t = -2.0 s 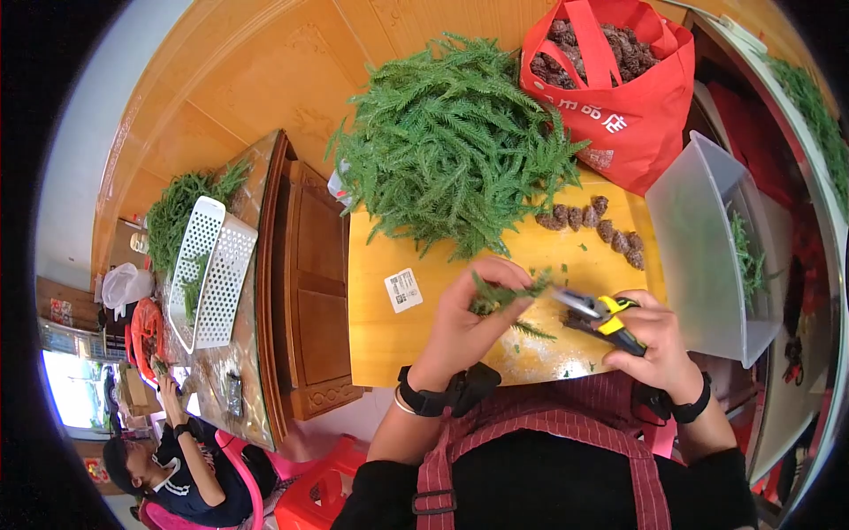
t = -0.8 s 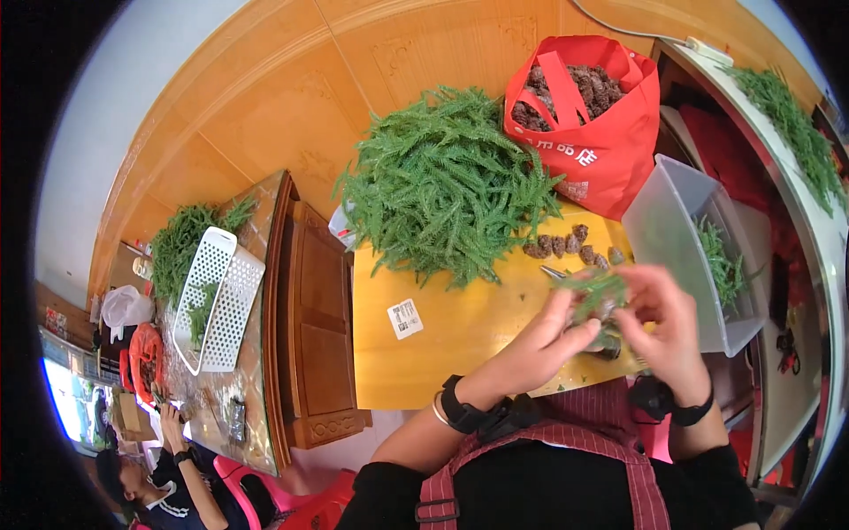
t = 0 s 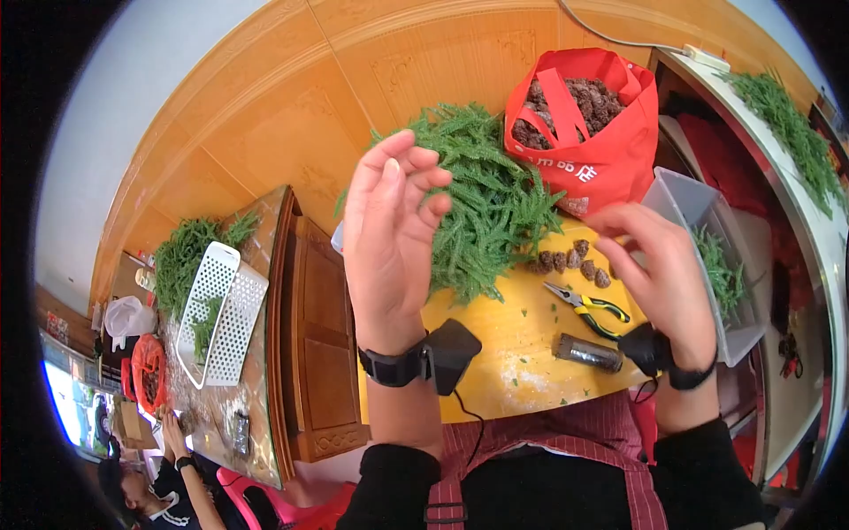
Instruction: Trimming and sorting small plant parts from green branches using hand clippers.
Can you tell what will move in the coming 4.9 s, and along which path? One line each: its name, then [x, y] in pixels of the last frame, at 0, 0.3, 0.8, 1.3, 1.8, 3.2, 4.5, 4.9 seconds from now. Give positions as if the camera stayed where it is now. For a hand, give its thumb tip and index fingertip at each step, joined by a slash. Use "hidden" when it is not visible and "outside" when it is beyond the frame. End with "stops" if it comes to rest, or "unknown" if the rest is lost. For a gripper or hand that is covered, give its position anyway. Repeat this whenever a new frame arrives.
yellow and black pliers: [584, 306] [584, 306] [584, 306] [584, 306] [584, 306] hidden [621, 309] [583, 276]
branched green sprig: hidden [527, 188] [538, 196] [537, 207] [534, 219] [548, 281] [512, 308] [539, 323]
left hand: [400, 171]/[413, 144] [443, 183]/[452, 168] [498, 204]/[493, 186] [523, 226]/[514, 188] [531, 225]/[526, 206] [542, 292]/[540, 253] [510, 324]/[505, 301] [540, 339]/[535, 321]
right hand: [610, 253]/[603, 229] [550, 215]/[536, 197] [558, 206]/[552, 183] [562, 203]/[546, 187] [556, 218]/[545, 200] [562, 283]/[558, 247] [629, 339]/[612, 319] [575, 313]/[577, 311]

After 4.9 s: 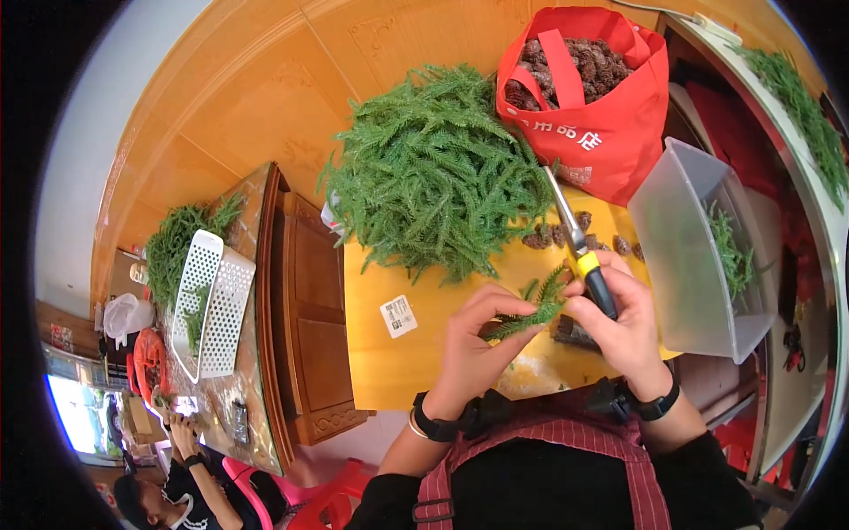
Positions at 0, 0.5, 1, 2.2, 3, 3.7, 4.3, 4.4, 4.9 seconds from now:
yellow and black pliers: [585, 260] [569, 271] [564, 309] [561, 322] [593, 272] [591, 284] stops
left hand: [536, 328]/[530, 308] [535, 328]/[530, 306] [526, 327]/[524, 304] [526, 339]/[526, 322] [519, 321]/[520, 294] [520, 315]/[513, 278] [529, 325]/[517, 276] [533, 328]/[520, 276] [533, 329]/[521, 282]
right hand: [575, 302]/[578, 299] [559, 312]/[566, 303] [584, 338]/[575, 319] [592, 340]/[587, 319] [596, 309]/[608, 293] [573, 311]/[579, 295] [557, 311]/[560, 300] [559, 306]/[564, 294] [560, 299]/[565, 287]

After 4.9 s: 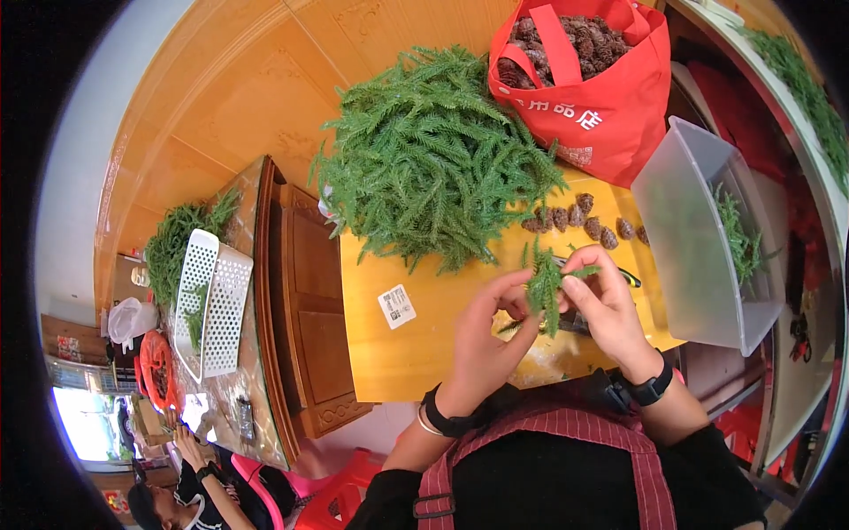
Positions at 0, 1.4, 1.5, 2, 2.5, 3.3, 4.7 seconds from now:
branched green sprig: [545, 286] [538, 308] [539, 310] [534, 309] [526, 296] [540, 300] [541, 301]
left hand: [535, 317]/[521, 269] [518, 297]/[526, 263] [511, 289]/[530, 267] [521, 306]/[522, 255] [508, 299]/[490, 240] [535, 320]/[511, 257] [524, 305]/[510, 285]
right hand: [562, 287]/[567, 273] [557, 312]/[557, 263] [558, 310]/[559, 263] [556, 310]/[555, 264] [553, 305]/[548, 263] [556, 307]/[558, 269] [556, 314]/[568, 277]

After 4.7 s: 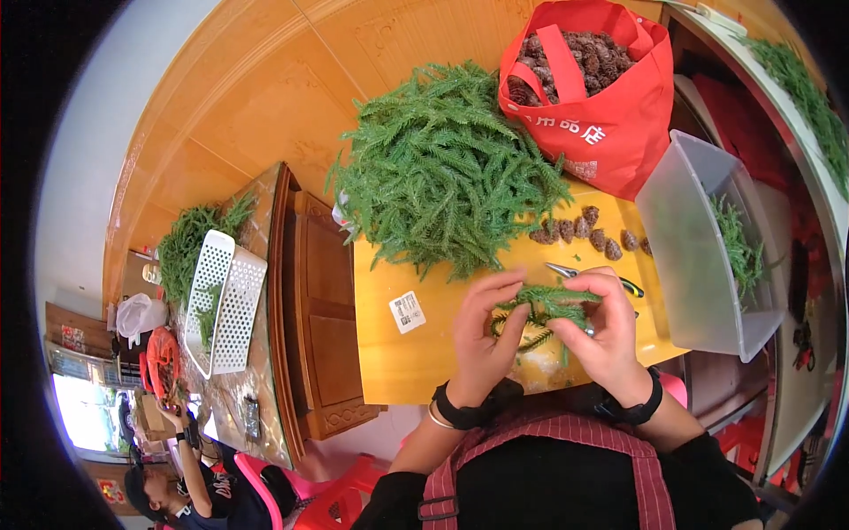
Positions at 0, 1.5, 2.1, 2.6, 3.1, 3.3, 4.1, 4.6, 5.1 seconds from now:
branched green sprig: [544, 307] [543, 321] [529, 309] stops
left hand: [528, 311]/[515, 291] [529, 320]/[513, 315] [497, 291]/[486, 285] [508, 306]/[497, 298] [506, 306]/[498, 296] [503, 309]/[497, 299] [526, 312]/[515, 304] [522, 313]/[515, 306] [519, 313]/[515, 305]
right hand: [558, 320]/[570, 284] [551, 327]/[541, 292] [569, 312]/[565, 272] [552, 316]/[537, 296] [546, 316]/[539, 294] [543, 316]/[537, 295] [541, 311]/[552, 301] [538, 312]/[551, 303] [544, 306]/[549, 294]

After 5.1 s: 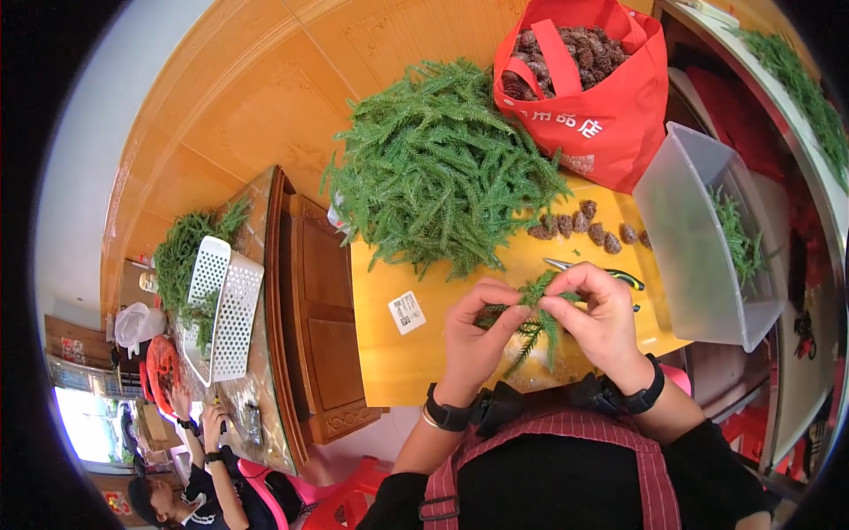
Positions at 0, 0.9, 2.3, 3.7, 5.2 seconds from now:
branched green sprig: [533, 307] [530, 305] [538, 322] [527, 319] [524, 293]
left hand: [521, 310]/[517, 302] [512, 294]/[510, 284] [523, 309]/[523, 299] [509, 308]/[511, 301] [513, 310]/[510, 298]
right hand: [546, 302]/[550, 290] [551, 292]/[551, 273] [547, 295]/[538, 301] [547, 291]/[555, 279] [530, 291]/[524, 287]

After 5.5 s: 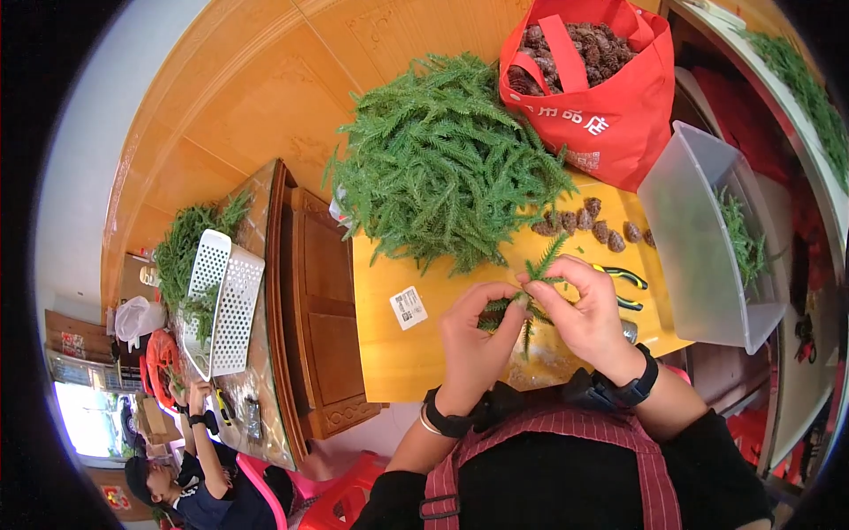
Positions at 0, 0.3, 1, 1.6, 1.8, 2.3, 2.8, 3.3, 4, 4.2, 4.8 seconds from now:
branched green sprig: [528, 294] [528, 302] [529, 298] [533, 302] [535, 303] [538, 301] stops
left hand: [518, 304]/[514, 294] [516, 300]/[515, 289] [511, 308]/[502, 288] [524, 307]/[513, 295] [526, 305]/[513, 293] [527, 301]/[517, 270] [534, 309]/[525, 296] stops
right hand: [536, 285]/[538, 285] [536, 286]/[533, 267] [552, 304]/[542, 285] [552, 309]/[544, 295] [552, 310]/[546, 291] [553, 303]/[536, 276] [556, 294]/[547, 272] [553, 308]/[549, 266] [553, 316]/[551, 274] [556, 309]/[552, 265] [560, 309]/[544, 274]

